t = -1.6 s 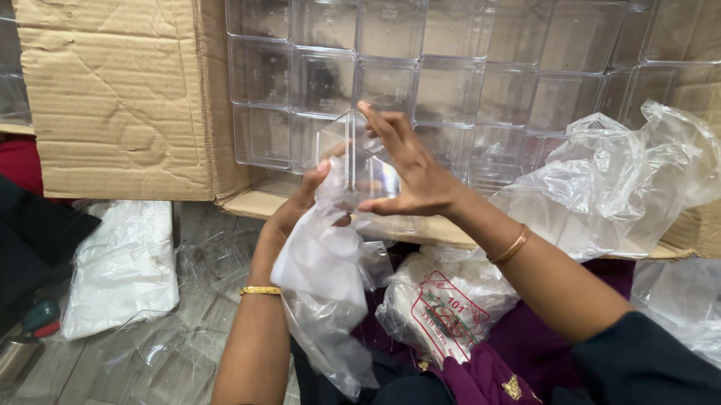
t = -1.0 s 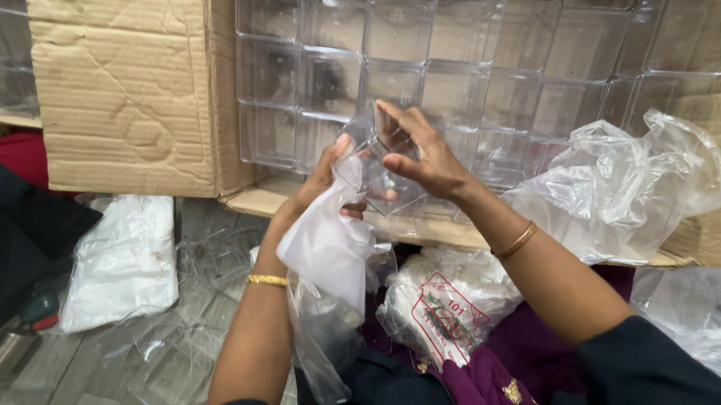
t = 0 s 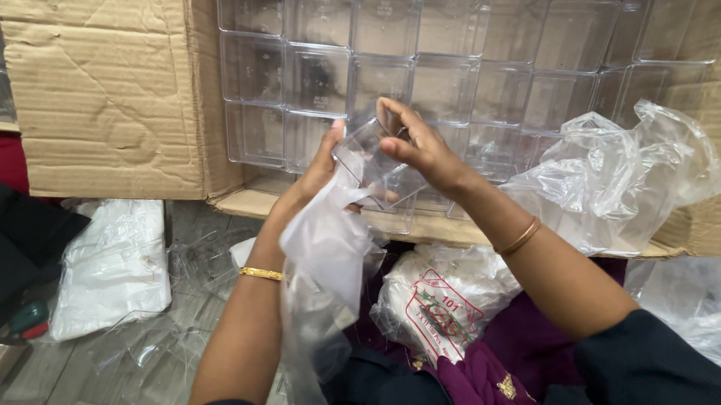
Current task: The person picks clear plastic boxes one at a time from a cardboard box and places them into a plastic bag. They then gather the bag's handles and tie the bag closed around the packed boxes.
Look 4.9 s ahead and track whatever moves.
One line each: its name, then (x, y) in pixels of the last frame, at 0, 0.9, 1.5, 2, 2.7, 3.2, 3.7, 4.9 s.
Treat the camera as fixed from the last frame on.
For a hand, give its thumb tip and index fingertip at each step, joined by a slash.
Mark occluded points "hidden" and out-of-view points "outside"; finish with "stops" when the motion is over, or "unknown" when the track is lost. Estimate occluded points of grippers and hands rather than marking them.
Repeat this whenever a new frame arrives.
clear plastic box: (375, 155) (178, 330) (176, 338) stops
bunch of plastic bags: (324, 253) (329, 252) (356, 236) (349, 233) (343, 240) (331, 263) (313, 268) (341, 237)
clear plastic bag: hidden hidden hidden hidden (375, 209) (392, 245) (404, 249) (392, 153)
left hand: (334, 117)/(388, 158) (351, 187)/(363, 194) (342, 172)/(346, 169) (339, 132)/(336, 128) (347, 161)/(337, 144) (338, 170)/(341, 173) (346, 163)/(335, 153) (334, 106)/(346, 113)
right hand: (385, 143)/(383, 100) (189, 385)/(186, 272) (242, 360)/(238, 235) (376, 183)/(381, 166) (400, 159)/(390, 156) (426, 145)/(416, 166) (421, 175)/(409, 164) (423, 81)/(410, 83)

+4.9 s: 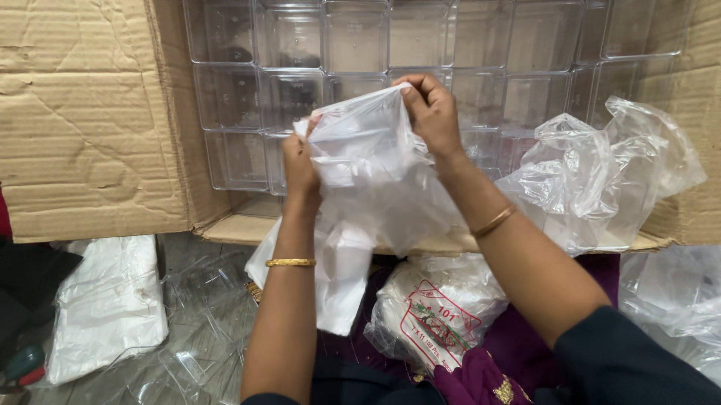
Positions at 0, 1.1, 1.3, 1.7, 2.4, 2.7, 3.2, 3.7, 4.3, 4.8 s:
bunch of plastic bags: (332, 253) (329, 267) (331, 266) (332, 274) (336, 269) (335, 248) (322, 239) (311, 200) (335, 208) (333, 248)
clear plastic bag: (377, 163) (388, 211) (388, 214) (397, 227) (402, 207) (414, 182) (432, 157) (383, 58) (360, 67) (366, 162)
clear plastic box: (419, 39) (430, 28) (428, 25) (363, 106) (358, 104) (358, 104) (358, 104) (360, 101) (358, 102) (368, 174)
left hand: (314, 120)/(327, 126) (324, 180)/(327, 153) (330, 177)/(334, 149) (349, 178)/(358, 148) (352, 160)/(354, 127) (339, 130)/(339, 116) (315, 134)/(318, 137) (317, 85)/(315, 83) (315, 96)/(312, 92) (340, 69)/(337, 93)
right hand: (401, 88)/(389, 90) (446, 12)/outside outside (386, 98)/(385, 69) (371, 137)/(367, 127) (383, 110)/(378, 110) (449, 84)/(432, 95) (400, 90)/(395, 86) (395, 71)/(398, 80) (380, 93)/(355, 114)

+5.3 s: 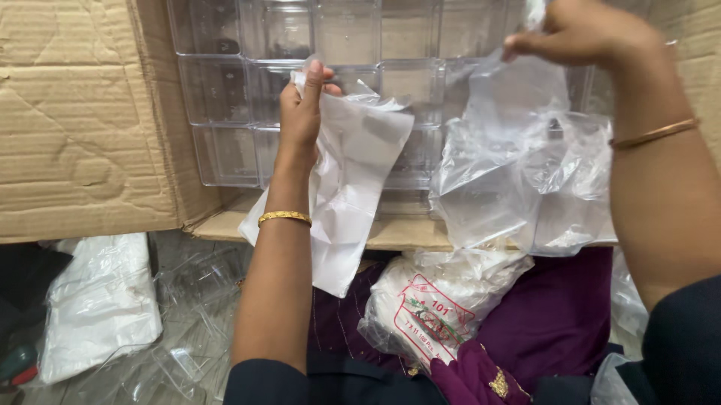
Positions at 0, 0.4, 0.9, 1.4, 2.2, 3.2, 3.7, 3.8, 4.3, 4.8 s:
bunch of plastic bags: (344, 186) (364, 174) (368, 178) (381, 186) (380, 215) (376, 206) (363, 207) (364, 208) (362, 242) (373, 176)
clear plastic bag: (518, 90) (530, 18) stops
clear plastic box: (518, 107) (523, 54) stops
clear plastic bag: hidden hidden hidden (390, 147) (393, 167) (397, 139) (379, 125) (379, 120) (409, 161) (562, 119)
clear plastic box: hidden hidden hidden hidden hidden (400, 104) (374, 95) (372, 98) (413, 165) (555, 145)
left hand: (315, 64)/(331, 77) (339, 51)/(350, 55) (356, 70)/(348, 58) (381, 77)/(368, 73) (388, 89)/(393, 76) (374, 61)/(369, 46) (331, 61)/(337, 67) (331, 63)/(334, 69) (391, 54)/(382, 71) (359, 33)/(366, 56)
right hand: (502, 44)/(510, 50) (376, 100)/(380, 71) (413, 81)/(409, 65) (417, 82)/(410, 76) (438, 63)/(428, 68) (458, 58)/(449, 54) (406, 49)/(403, 56) (406, 53)/(404, 62) (431, 68)/(406, 78) (471, 37)/outside

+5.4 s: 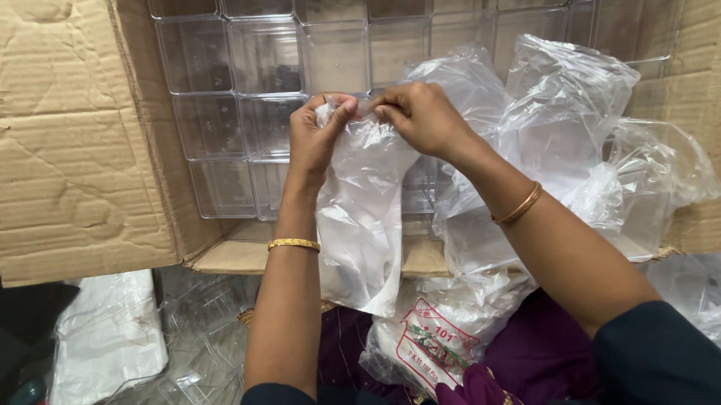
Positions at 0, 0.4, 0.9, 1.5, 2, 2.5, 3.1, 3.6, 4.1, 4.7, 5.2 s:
bunch of plastic bags: (358, 219) (351, 236) (327, 198) (328, 169) (338, 190) (346, 200) (337, 209) (356, 204) (357, 194) (343, 197) (346, 215)
clear plastic bag: (372, 158) (368, 186) (367, 129) (400, 64) (401, 104) (412, 78) (472, 93) (446, 144) stops
clear plastic box: hidden hidden hidden (340, 50) (341, 96) (364, 118) (479, 122) (444, 169) stops
clear plastic bag: hidden hidden hidden hidden hidden hidden hidden hidden hidden (362, 150) (359, 181)
left hand: (353, 106)/(354, 103) (331, 105)/(339, 116) (296, 56)/(289, 67) (299, 23)/(299, 3) (294, 70)/(307, 73) (318, 86)/(320, 97) (348, 129)/(344, 153) (315, 106)/(331, 117) (338, 128)/(323, 99) (334, 112)/(332, 101) (313, 118)/(327, 127)
right hand: (381, 108)/(374, 102) (380, 97)/(379, 118) (406, 20)/(404, 15) (365, 45)/(368, 15) (380, 46)/(377, 47) (375, 79)/(376, 76) (453, 54)/(460, 78) (349, 170)/(352, 113) (367, 142)/(372, 133) (377, 97)/(371, 92) (365, 98)/(369, 120)

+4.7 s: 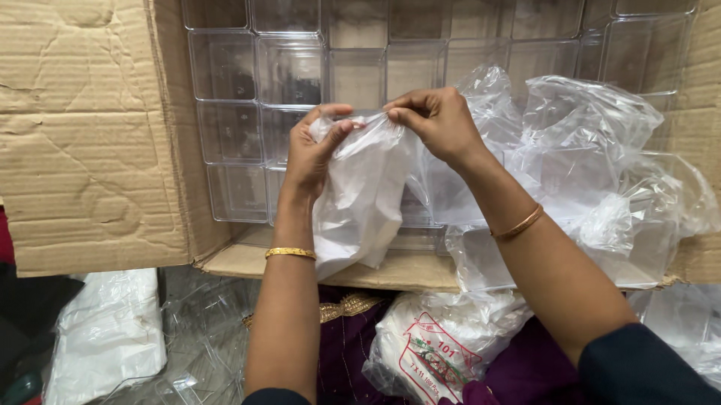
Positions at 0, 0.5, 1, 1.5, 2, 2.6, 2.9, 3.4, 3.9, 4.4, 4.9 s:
bunch of plastic bags: (351, 208) (353, 227) (333, 222) (337, 234) (333, 260) (346, 252) (353, 243) (353, 243) (351, 250) (338, 219) (270, 151)
clear plastic bag: (372, 163) (367, 194) (351, 184) (361, 186) (345, 178) (396, 136) (506, 89) (548, 102) stops
clear plastic box: hidden hidden (353, 135) (357, 128) (328, 162) (401, 158) (501, 97) (540, 106) stops
clear plastic bag: hidden hidden hidden hidden hidden hidden hidden (356, 186) (363, 169) (360, 157) (340, 92)
left hand: (347, 125)/(346, 113) (327, 129)/(340, 139) (313, 122)/(312, 102) (308, 112)/(309, 95) (272, 133)/(279, 135) (313, 132)/(321, 128) (309, 122)/(327, 128) (314, 123)/(317, 117) (317, 128)/(315, 110) (296, 89)/(312, 105) (280, 33)/(261, 40)
right hand: (391, 112)/(385, 107) (378, 112)/(381, 134) (387, 110)/(382, 95) (395, 96)/(389, 91) (344, 117)/(338, 126) (392, 75)/(387, 101) (498, 22)/(515, 26) (348, 140)/(352, 133) (361, 111)/(360, 101) (361, 52)/(353, 70) outside

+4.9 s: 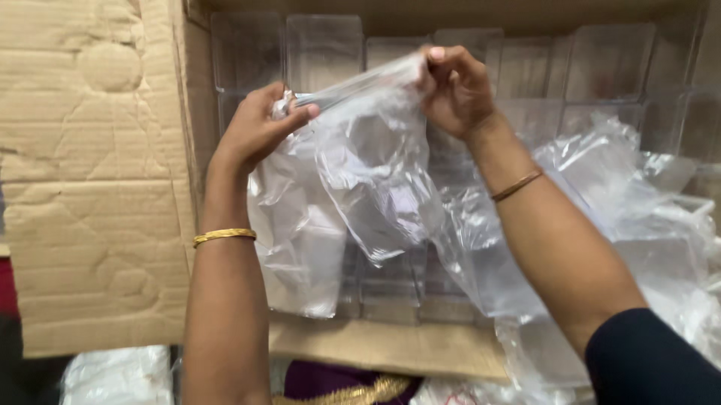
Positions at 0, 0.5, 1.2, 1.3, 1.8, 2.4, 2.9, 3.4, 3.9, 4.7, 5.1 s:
bunch of plastic bags: (299, 231) (293, 212) (332, 261) (341, 254) (352, 292) (330, 302) (370, 286) (366, 296) (348, 288) (318, 273) (336, 298)
clear plastic bag: (377, 163) (345, 105) (365, 162) (370, 161) (437, 188) (403, 284) (511, 224) (496, 211) stops
clear plastic box: (324, 51) (335, 45) (343, 144) (346, 141) (378, 196) (411, 314) (514, 301) (490, 310) stops
clear plastic bag: hidden hidden hidden hidden hidden hidden hidden (382, 251) (365, 243) (331, 197) (353, 216)
clear plastic box: hidden hidden hidden hidden hidden (330, 149) (330, 149) (330, 149) (330, 149) (326, 147) (329, 191)
left hand: (315, 104)/(292, 109) (286, 20)/outside (292, 118)/(303, 122) (297, 116)/(307, 120) (332, 143)/(342, 164) (349, 195)/(351, 189) (335, 176)/(356, 182) (370, 211)/(366, 193) (293, 179)/(306, 190) (272, 128)/(283, 113) (285, 176)/(295, 174)
right hand: (429, 54)/(425, 69) (391, 25)/(372, 8) (393, 109)/(384, 112) (393, 113)/(385, 121) (427, 142)/(404, 144) (422, 218)/(395, 212) (470, 197)/(548, 149) (416, 211)/(408, 202) (456, 173)/(438, 196) (380, 119)/(373, 115) (366, 156)/(366, 164)

